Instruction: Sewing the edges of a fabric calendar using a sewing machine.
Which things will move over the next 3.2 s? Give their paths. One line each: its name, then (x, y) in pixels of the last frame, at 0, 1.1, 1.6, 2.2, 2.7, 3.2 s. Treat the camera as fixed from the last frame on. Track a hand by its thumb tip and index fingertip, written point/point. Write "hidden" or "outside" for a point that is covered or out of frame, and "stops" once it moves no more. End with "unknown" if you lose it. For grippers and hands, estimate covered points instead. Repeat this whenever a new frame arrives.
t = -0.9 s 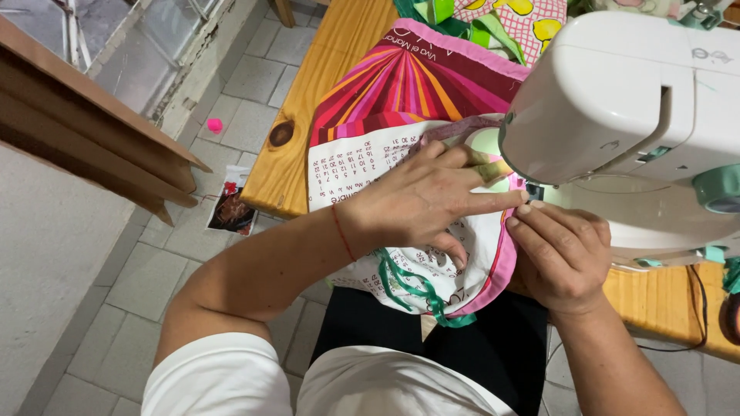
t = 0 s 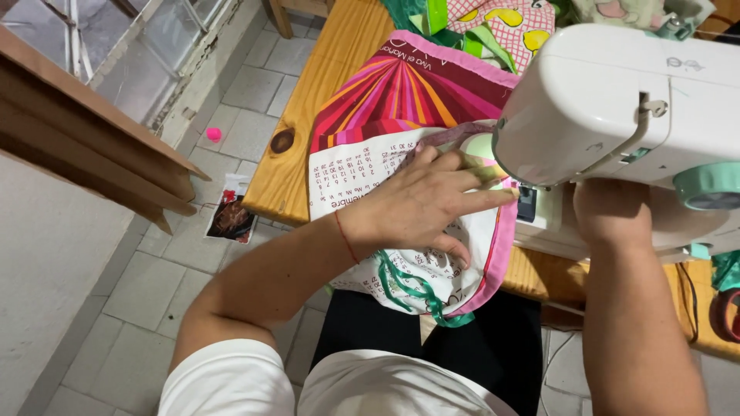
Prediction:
right hand: (598, 159)/(607, 159) (569, 236)/(529, 186) (578, 224)/(551, 187) (582, 176)/(584, 188) (599, 207)/(590, 192) (587, 193)/(583, 195)

